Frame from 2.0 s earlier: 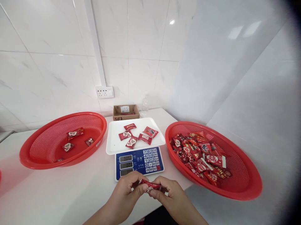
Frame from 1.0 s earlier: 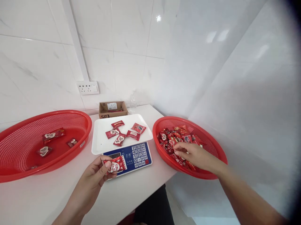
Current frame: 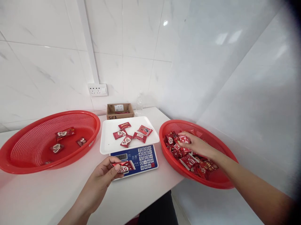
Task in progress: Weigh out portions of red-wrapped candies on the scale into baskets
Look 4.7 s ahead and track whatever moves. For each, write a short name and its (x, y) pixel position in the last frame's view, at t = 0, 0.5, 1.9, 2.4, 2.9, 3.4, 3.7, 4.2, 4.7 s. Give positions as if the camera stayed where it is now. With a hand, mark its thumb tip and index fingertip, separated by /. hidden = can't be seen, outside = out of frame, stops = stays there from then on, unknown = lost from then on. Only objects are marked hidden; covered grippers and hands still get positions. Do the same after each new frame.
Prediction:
red 520 candy packet: (124, 167) (126, 170) (176, 157) stops
bunch of red candy packets: (129, 133) (129, 133) (129, 133) (129, 133) (129, 133) (129, 133) (134, 129) (139, 131) (141, 130)
right hand: (180, 142)/(177, 135) (178, 143)/(174, 133) (179, 159)/(176, 151) (179, 160)/(176, 152) (178, 161)/(175, 152) (178, 160)/(174, 152) (178, 162)/(174, 152) stops

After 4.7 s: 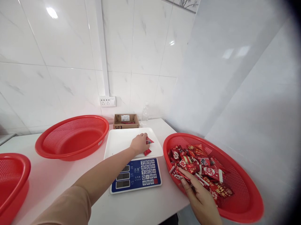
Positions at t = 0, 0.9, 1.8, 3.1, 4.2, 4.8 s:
bunch of red candy packets: (145, 141) (78, 143) stops
red and yellow striped packet: hidden hidden hidden hidden (161, 138) (146, 143)
left hand: (149, 142)/(147, 138) (102, 129)/(95, 125) (95, 134)/(96, 129) (132, 161)/(133, 154) (129, 164)/(131, 159) (121, 164)/(123, 158)
right hand: (182, 179)/(176, 169) (182, 180)/(177, 169) (182, 178)/(180, 170) (196, 167)/(187, 152) (165, 133)/(164, 134) (175, 142)/(175, 135)

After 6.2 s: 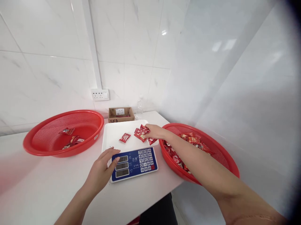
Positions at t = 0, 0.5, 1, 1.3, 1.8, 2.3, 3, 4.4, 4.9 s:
pinkish red candy packet: (145, 130) (140, 140) (132, 155) (129, 157) (131, 160) (131, 159) (127, 159) (150, 197) (151, 197)
flat bright red candy packet: hidden hidden hidden hidden hidden hidden (162, 129) (140, 142) (140, 142)
left hand: (118, 157)/(120, 152) (114, 157)/(117, 152) (133, 159)/(135, 150) (129, 156)/(130, 151) (130, 158)/(130, 155) (131, 159)/(131, 157) (126, 158)/(127, 153) (151, 203)/(155, 194) (150, 201)/(154, 195)
right hand: (144, 137)/(146, 131) (134, 126)/(135, 123) (131, 140)/(126, 136) (165, 140)/(159, 135) (176, 152)/(174, 148) (171, 152)/(171, 150) (162, 132)/(161, 133) (153, 201)/(144, 181) (153, 202)/(145, 183)

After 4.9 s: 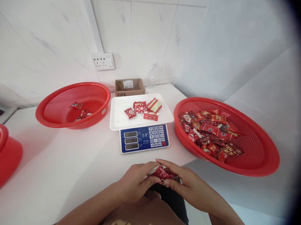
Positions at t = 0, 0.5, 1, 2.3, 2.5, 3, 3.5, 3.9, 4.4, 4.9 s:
pinkish red candy packet: (161, 173) (190, 152) (207, 142) hidden hidden hidden hidden hidden hidden hidden
red candy with white dots: (140, 109) (140, 109) (140, 109) (151, 177) (148, 175) hidden hidden hidden hidden hidden
left hand: (160, 178)/(165, 172) (148, 148)/(151, 140) (139, 114)/(139, 109) (154, 171)/(162, 161) (155, 174)/(158, 156) (155, 183)/(163, 175) (159, 183)/(166, 175) (159, 182)/(167, 175) (156, 176)/(164, 169) (144, 109)/(143, 103)
right hand: (164, 179)/(154, 159) (195, 158)/(190, 144) (202, 144)/(204, 133) (177, 165)/(174, 147) (162, 170)/(156, 153) (191, 141)/(192, 131) (188, 143)/(187, 133) stops

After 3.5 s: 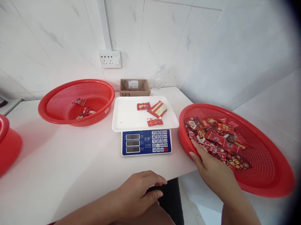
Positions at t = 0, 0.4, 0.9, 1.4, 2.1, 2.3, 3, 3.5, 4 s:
red plastic basket: (4, 130) (4, 130) (4, 130) (4, 130) (4, 130) (4, 130) (4, 130) (4, 130) (21, 122)
red and yellow striped packet: (158, 109) (158, 109) (158, 109) (158, 109) (158, 109) (159, 110) (152, 108) (147, 112) (147, 112)
dark red candy with lettering: (143, 106) (143, 106) (143, 106) (145, 107) (138, 108) (135, 109) stops
left hand: (161, 194)/(168, 185) (161, 193)/(169, 185) (158, 186)/(166, 178) (149, 112)/(148, 105) (152, 119)/(149, 110) (163, 121)/(162, 108) (161, 124)/(160, 111) (139, 114)/(139, 103) (69, 133)/(64, 117)

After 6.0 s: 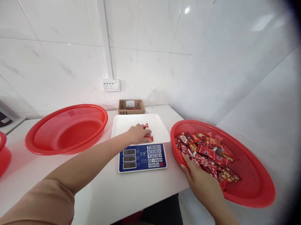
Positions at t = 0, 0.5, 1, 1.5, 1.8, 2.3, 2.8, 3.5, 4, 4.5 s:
red and yellow striped packet: (145, 128) (120, 111) (104, 121) (86, 131) stops
red and white patterned candy: hidden hidden hidden hidden hidden hidden (161, 130) (137, 127) stops
handful of red candies: hidden hidden hidden hidden hidden (186, 142) (172, 126) (188, 135) hidden hidden
left hand: (151, 141)/(150, 133) (123, 119)/(123, 119) unknown
right hand: (185, 164)/(182, 154) (184, 165)/(182, 154) (195, 167)/(187, 149) (201, 143)/(198, 143) (194, 143)/(194, 139) (187, 149)/(185, 140) (163, 123)/(166, 120) (185, 129)/(183, 127) (202, 148)/(202, 145) (191, 147)/(191, 144)

